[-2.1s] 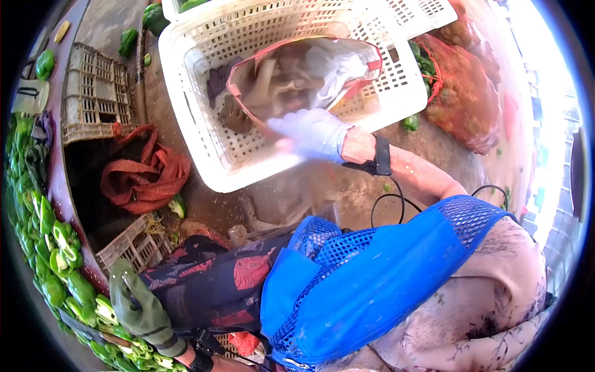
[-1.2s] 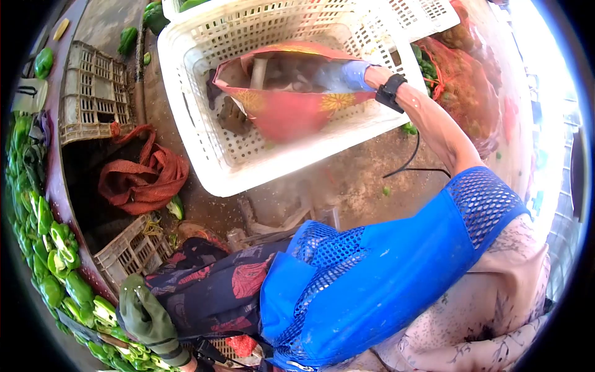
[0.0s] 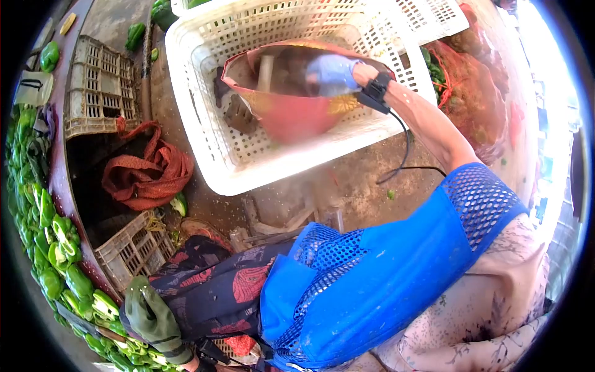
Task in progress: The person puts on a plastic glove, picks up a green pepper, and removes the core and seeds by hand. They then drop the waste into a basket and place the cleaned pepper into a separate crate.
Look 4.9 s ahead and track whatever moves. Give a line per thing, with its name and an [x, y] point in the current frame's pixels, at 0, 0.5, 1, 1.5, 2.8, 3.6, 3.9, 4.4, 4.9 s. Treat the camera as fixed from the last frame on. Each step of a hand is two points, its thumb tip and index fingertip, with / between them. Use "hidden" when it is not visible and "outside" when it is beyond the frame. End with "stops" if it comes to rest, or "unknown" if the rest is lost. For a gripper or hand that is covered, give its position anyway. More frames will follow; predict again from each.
pink plastic glove: hidden hidden hidden [219, 129] outside outside outside outside outside
red tote bag: [302, 91] [311, 89] [299, 89] [274, 150] stops
left hand: [143, 288]/[139, 279] [144, 287]/[140, 279] [141, 287]/[137, 278] [143, 318]/[137, 303] outside outside outside outside outside
right hand: [318, 91]/[310, 83] [333, 108]/[330, 107] [315, 74]/[318, 72] [235, 96]/[224, 101] outside outside outside outside outside

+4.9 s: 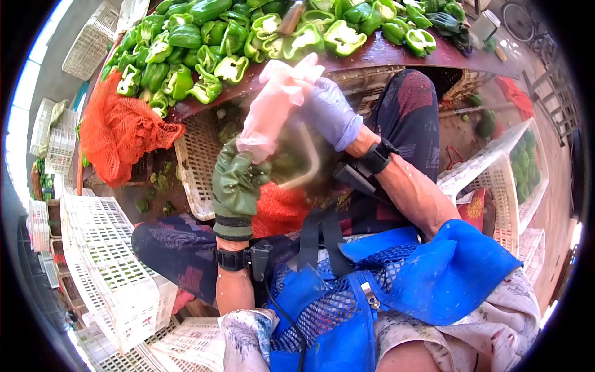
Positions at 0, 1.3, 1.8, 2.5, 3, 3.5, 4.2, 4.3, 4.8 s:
pink plastic glove: [276, 102] [241, 146] [244, 135] [289, 149] [287, 152] [295, 143] [304, 187] [360, 233] [308, 202]
left hand: [243, 153]/[248, 138] [213, 148]/[240, 141] [202, 147]/[221, 128] [255, 154]/[263, 142] [261, 137]/[259, 141] [276, 139]/[276, 140] [215, 130]/[212, 111] [212, 120]/[209, 100] [215, 90]/[207, 75]
right hand: [291, 79]/[281, 81] [269, 119]/[277, 121] [280, 126]/[285, 117] [282, 113]/[284, 116] [276, 150]/[284, 129] [303, 125]/[304, 119] [329, 149]/[324, 112] [332, 159]/[326, 111] [260, 111]/[255, 84]

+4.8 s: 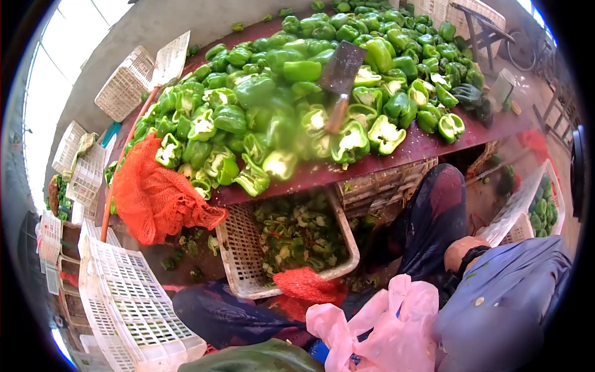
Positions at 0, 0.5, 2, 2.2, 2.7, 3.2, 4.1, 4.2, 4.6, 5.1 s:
pink plastic glove: [381, 330] [361, 288] [303, 224] [285, 225] [331, 256] [334, 250] [359, 231] [362, 230] [355, 237] [355, 236]
left hand: [290, 222]/[278, 201] [292, 216]/[277, 193] [293, 234]/[290, 212] [278, 232]/[264, 215] [327, 272]/[314, 258] [335, 260]/[322, 245] [373, 260]/[372, 258] [378, 257]/[378, 255] [368, 257]/[364, 251] [370, 257]/[368, 249]
right hand: [356, 279]/[353, 257] [341, 246]/[337, 230] [307, 218]/[295, 205] [323, 217]/[326, 217] [356, 262]/[336, 225] [349, 281]/[337, 272] [373, 232]/[359, 220] [374, 229]/[359, 221] [381, 247]/[350, 240] [383, 245]/[346, 236]

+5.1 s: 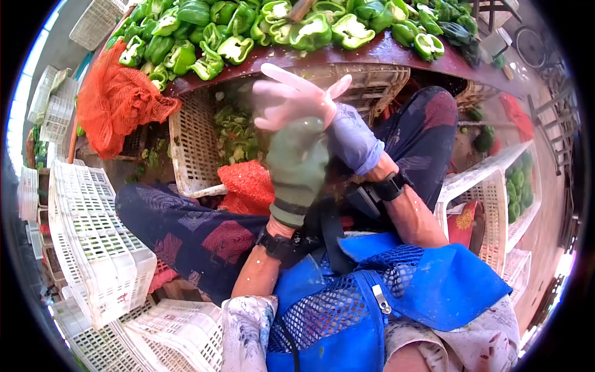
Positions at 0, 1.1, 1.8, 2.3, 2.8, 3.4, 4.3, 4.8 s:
pink plastic glove: [296, 100] [311, 115] [312, 104] [310, 103] [321, 91] [308, 99] [317, 90] [312, 95]
left hand: [318, 137]/[315, 126] [263, 128]/[270, 128] [251, 126]/[260, 127] [254, 126]/[263, 125] [266, 131]/[282, 131] [321, 135]/[310, 134] [315, 129]/[307, 120] [296, 113]/[285, 119]
right hand: [323, 98]/[283, 95] [306, 145]/[285, 97] [349, 89]/[329, 81] [358, 70]/[296, 71] [359, 73]/[318, 57] [330, 103]/[284, 86] [350, 81]/[310, 75] [275, 126]/[266, 100]

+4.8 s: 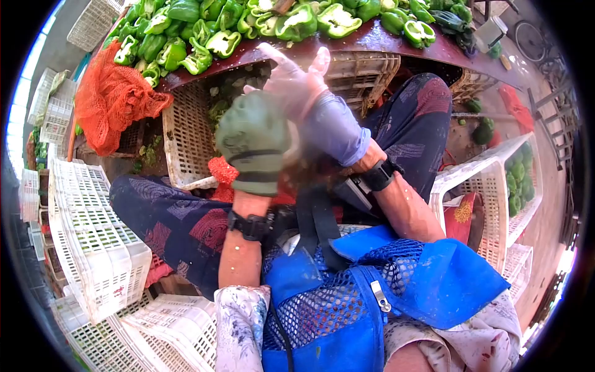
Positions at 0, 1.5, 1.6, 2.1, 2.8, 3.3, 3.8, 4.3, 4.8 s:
pink plastic glove: [293, 82] [290, 92] [287, 98] [288, 101] [289, 87] [294, 80] [274, 93] [276, 86] [281, 83]
left hand: [276, 99]/[266, 106] [276, 118]/[267, 104] [277, 124]/[252, 102] [262, 126]/[241, 98] [299, 121]/[296, 123] [313, 129]/[312, 135] [315, 134]/[312, 131] [276, 112]/[272, 93] [314, 135]/[316, 122]
right hand: [257, 113]/[249, 89] [314, 82]/[290, 77] [315, 85]/[291, 79] [264, 119]/[260, 106] [329, 56]/[268, 57] [357, 59]/[299, 37] [265, 61]/[232, 83] [269, 88]/[258, 80] [255, 83]/[245, 66]

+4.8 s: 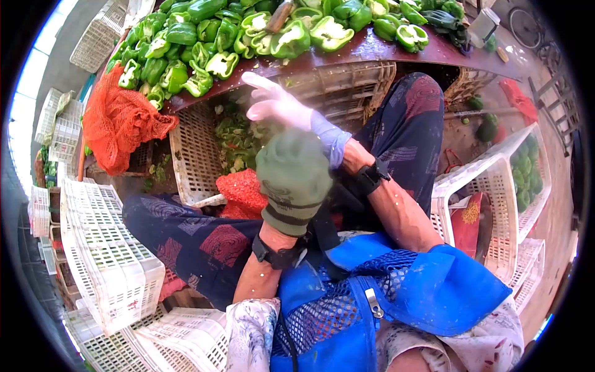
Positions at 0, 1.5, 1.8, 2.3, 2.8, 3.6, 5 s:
pink plastic glove: [277, 104] [296, 94] [294, 96] [297, 100] [297, 103] [301, 112] [297, 8]
cleaver with wooden handle: [287, 6] [287, 6] [287, 6] [287, 6] [287, 6] [287, 6] outside
left hand: [311, 153]/[312, 141] [311, 130]/[301, 114] [303, 135]/[294, 129] [296, 135]/[297, 131] [320, 155]/[326, 147] [280, 148]/[279, 131] [175, 44]/[184, 32]
right hand: [253, 105]/[243, 87] [294, 63]/[262, 65] [320, 55]/[268, 54] [317, 66]/[272, 59] [327, 52]/[259, 63] [282, 84]/[245, 94] [275, 6]/[288, 11]

